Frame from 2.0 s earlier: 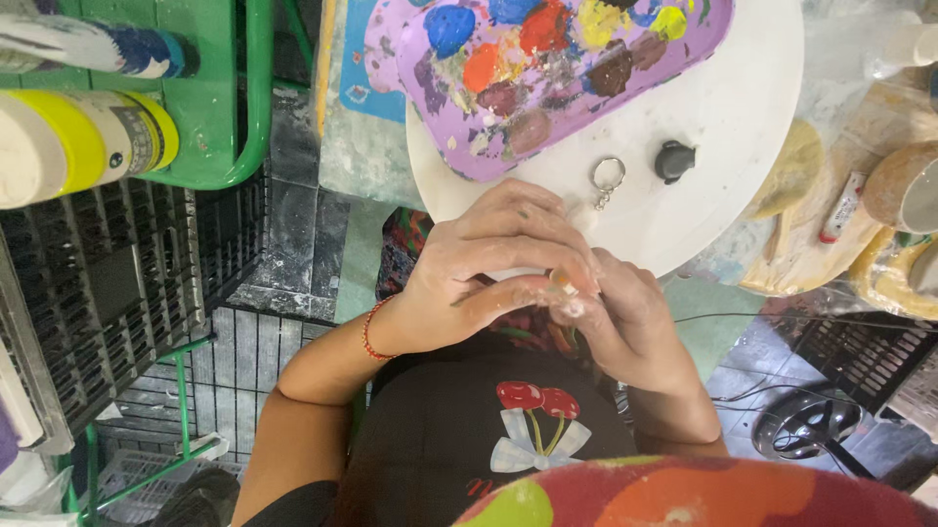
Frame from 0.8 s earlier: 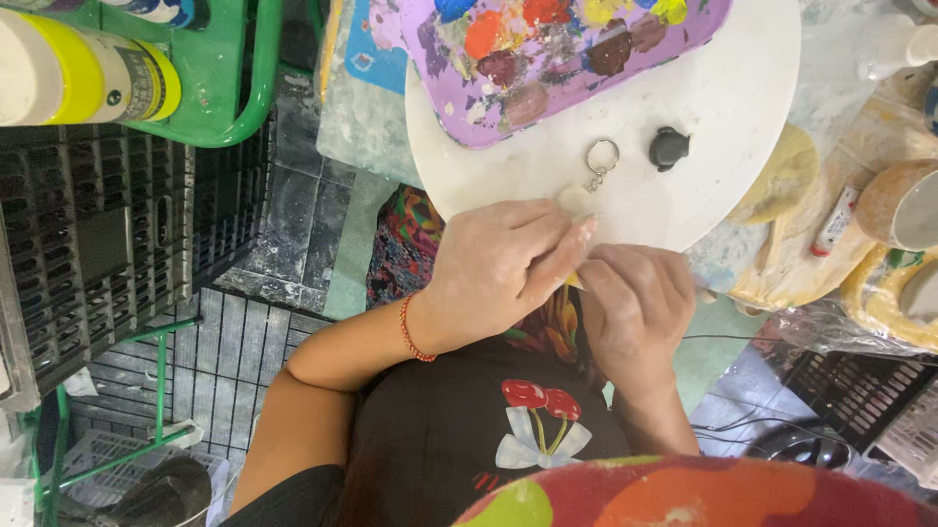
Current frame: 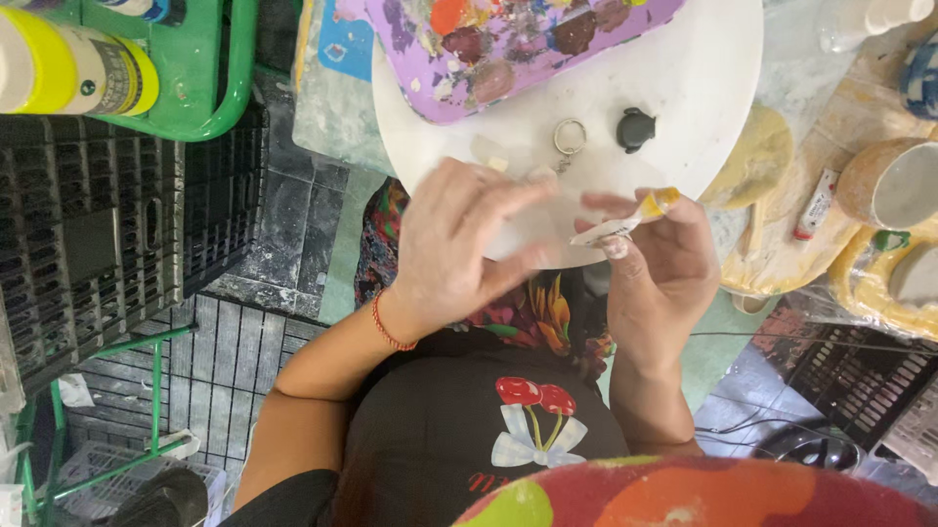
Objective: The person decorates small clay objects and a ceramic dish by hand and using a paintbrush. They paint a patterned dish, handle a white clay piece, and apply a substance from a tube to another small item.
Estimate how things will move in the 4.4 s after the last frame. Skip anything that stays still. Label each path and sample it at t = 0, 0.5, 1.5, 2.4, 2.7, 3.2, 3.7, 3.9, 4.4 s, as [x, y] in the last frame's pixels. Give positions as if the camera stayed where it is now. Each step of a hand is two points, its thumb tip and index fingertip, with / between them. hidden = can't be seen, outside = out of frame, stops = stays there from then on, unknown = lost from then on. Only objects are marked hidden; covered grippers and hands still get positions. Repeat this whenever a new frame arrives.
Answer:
small yellow paint tube: [624, 221] [631, 248] [625, 263] [629, 296] [629, 304] [623, 316] [661, 283] [728, 199] [670, 56]
left hand: [555, 250]/[541, 186] [597, 293]/[589, 262] [588, 297]/[578, 284] [600, 317]/[574, 302] [599, 330]/[570, 309] [606, 338]/[578, 306] [593, 299]/[563, 272] [509, 187]/[447, 117] [502, 157]/[429, 51]
right hand: [610, 236]/[643, 200] [632, 274]/[650, 239] [608, 282]/[604, 275] [604, 297]/[604, 292] [588, 309]/[602, 298] [576, 315]/[592, 291] [648, 279]/[628, 257] [687, 196]/[685, 172] [692, 57]/[684, 47]

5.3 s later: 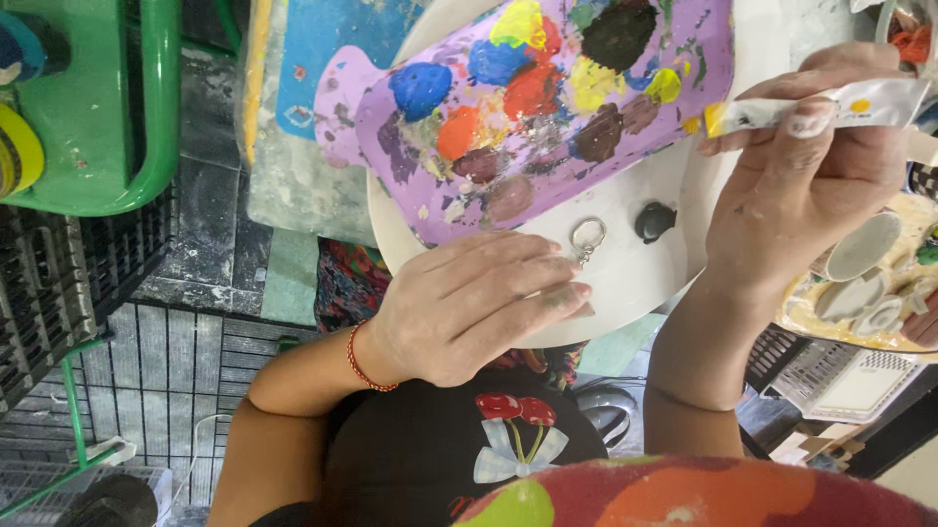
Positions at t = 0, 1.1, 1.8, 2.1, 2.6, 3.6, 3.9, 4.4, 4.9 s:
small yellow paint tube: [813, 110] [592, 166] [586, 181] [589, 180] [581, 189] [640, 308] [641, 356] [578, 400] [544, 399]
small white tube cap: [582, 309] hidden hidden hidden hidden hidden [539, 394] [517, 438] [488, 439]
left hand: [539, 329]/[570, 286] [427, 301]/[459, 274] [433, 292]/[461, 269] [435, 294]/[463, 271] [434, 292]/[465, 268] [501, 343]/[497, 338] [526, 395]/[527, 384] [513, 436]/[516, 433] [474, 443]/[487, 437]
right hand: [831, 105]/[806, 94] [562, 163]/[582, 161] [529, 188]/[580, 166] [543, 190]/[586, 164] [529, 192]/[574, 165] [650, 314]/[687, 274] [644, 375]/[688, 332] [583, 404]/[603, 392] [545, 416]/[562, 390]

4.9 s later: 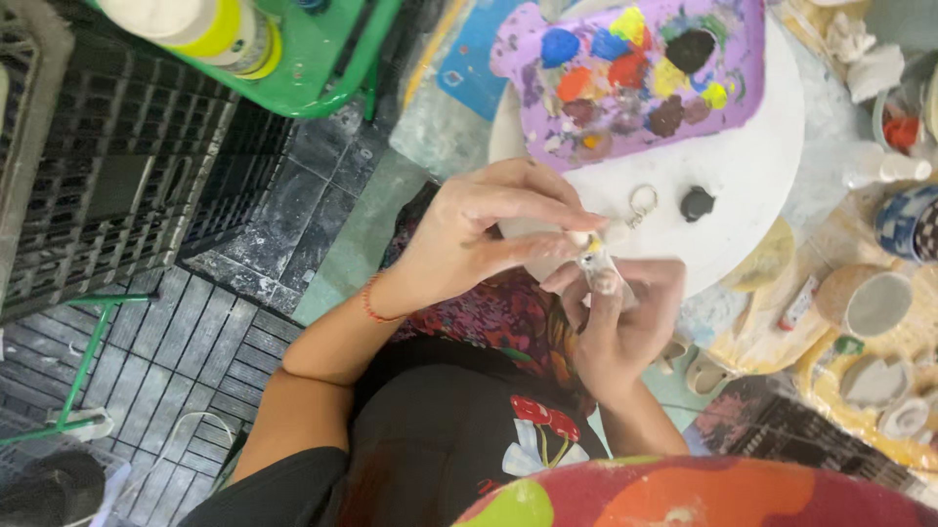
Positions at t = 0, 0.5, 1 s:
small yellow paint tube: [602, 269] [584, 257] [547, 260]
small white tube cap: [580, 237] [551, 227] [511, 220]
left hand: [561, 256]/[587, 222] [535, 243]/[544, 221] [503, 235]/[519, 208]
right hand: [603, 275]/[615, 270] [588, 263]/[599, 259] [547, 270]/[565, 261]

